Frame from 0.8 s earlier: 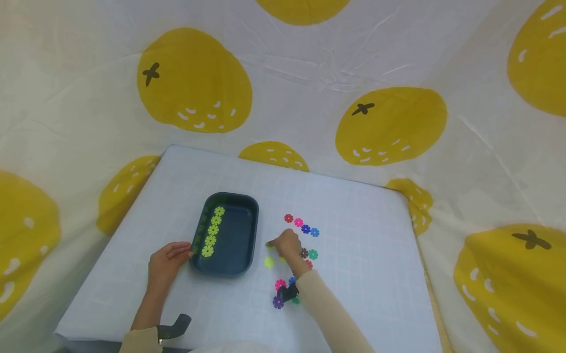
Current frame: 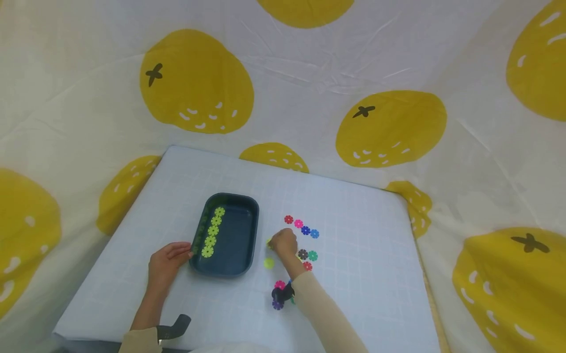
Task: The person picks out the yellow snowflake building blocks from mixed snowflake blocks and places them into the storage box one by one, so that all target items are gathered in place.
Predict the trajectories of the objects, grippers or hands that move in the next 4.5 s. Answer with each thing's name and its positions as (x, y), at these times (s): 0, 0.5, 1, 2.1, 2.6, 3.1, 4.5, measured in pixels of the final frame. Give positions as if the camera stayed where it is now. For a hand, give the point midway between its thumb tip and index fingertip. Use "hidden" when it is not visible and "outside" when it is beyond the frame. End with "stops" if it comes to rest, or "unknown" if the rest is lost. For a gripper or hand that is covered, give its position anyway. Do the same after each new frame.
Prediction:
yellow snowflake block: (270, 243) (274, 238) (277, 225) (250, 205) (232, 211) (225, 226) (212, 248)
right hand: (271, 242) (276, 237) (279, 224) (249, 203) (231, 208) (223, 224) (212, 249)

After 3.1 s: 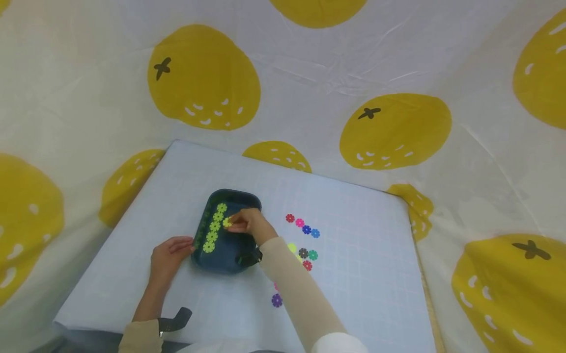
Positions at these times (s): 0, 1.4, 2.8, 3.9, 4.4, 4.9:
yellow snowflake block: (227, 223) (214, 244) (221, 247) stops
right hand: (226, 221) (214, 245) (223, 237) (293, 218) (305, 235) (304, 240)

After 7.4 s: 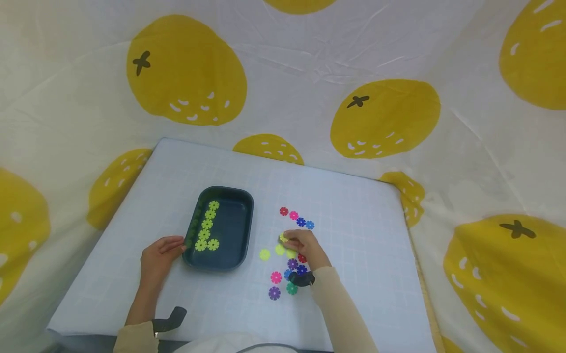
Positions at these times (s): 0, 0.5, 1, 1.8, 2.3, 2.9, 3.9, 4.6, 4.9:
yellow snowflake block: (283, 238) (282, 226) (280, 217) (262, 207) (232, 211) (217, 223) (218, 233) stops
right hand: (284, 235) (283, 223) (281, 214) (261, 203) (230, 207) (216, 218) (223, 225) (223, 224) (224, 220)

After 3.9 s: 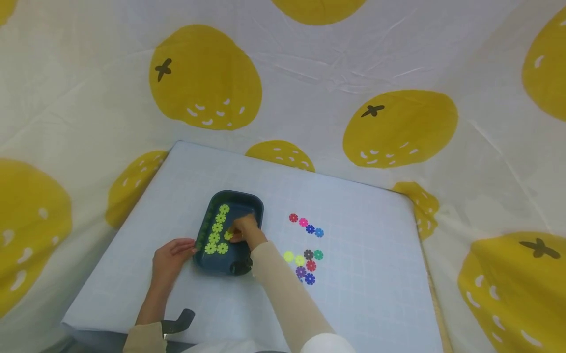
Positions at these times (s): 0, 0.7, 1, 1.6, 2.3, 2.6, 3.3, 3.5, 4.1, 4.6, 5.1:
right hand: (234, 228) (233, 227) (234, 223) (233, 209) (272, 204) (287, 218) (299, 239) (300, 241) (301, 243) (296, 250) (290, 253)

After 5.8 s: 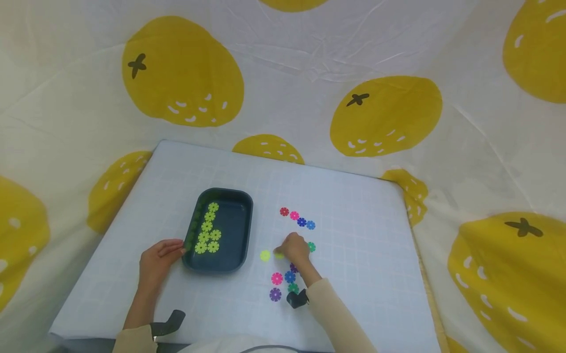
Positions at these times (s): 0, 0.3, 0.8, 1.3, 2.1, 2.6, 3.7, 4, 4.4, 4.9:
yellow snowflake block: (279, 254) (279, 253) (279, 253) (276, 249) (282, 234) (287, 221) (282, 202) (275, 197) (260, 191) (239, 194)
right hand: (279, 250) (279, 252) (278, 251) (277, 247) (283, 232) (289, 219) (283, 199) (275, 193) (260, 186) (238, 189)

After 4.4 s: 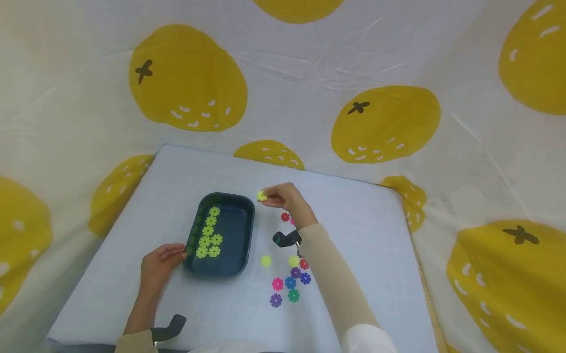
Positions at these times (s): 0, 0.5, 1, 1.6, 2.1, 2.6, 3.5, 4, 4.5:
yellow snowflake block: (262, 195) (241, 198) (231, 205) (220, 218) (220, 226) stops
right hand: (262, 191) (240, 193) (229, 201) (219, 215) (219, 223) (223, 224) (224, 224) (222, 216) (231, 203)

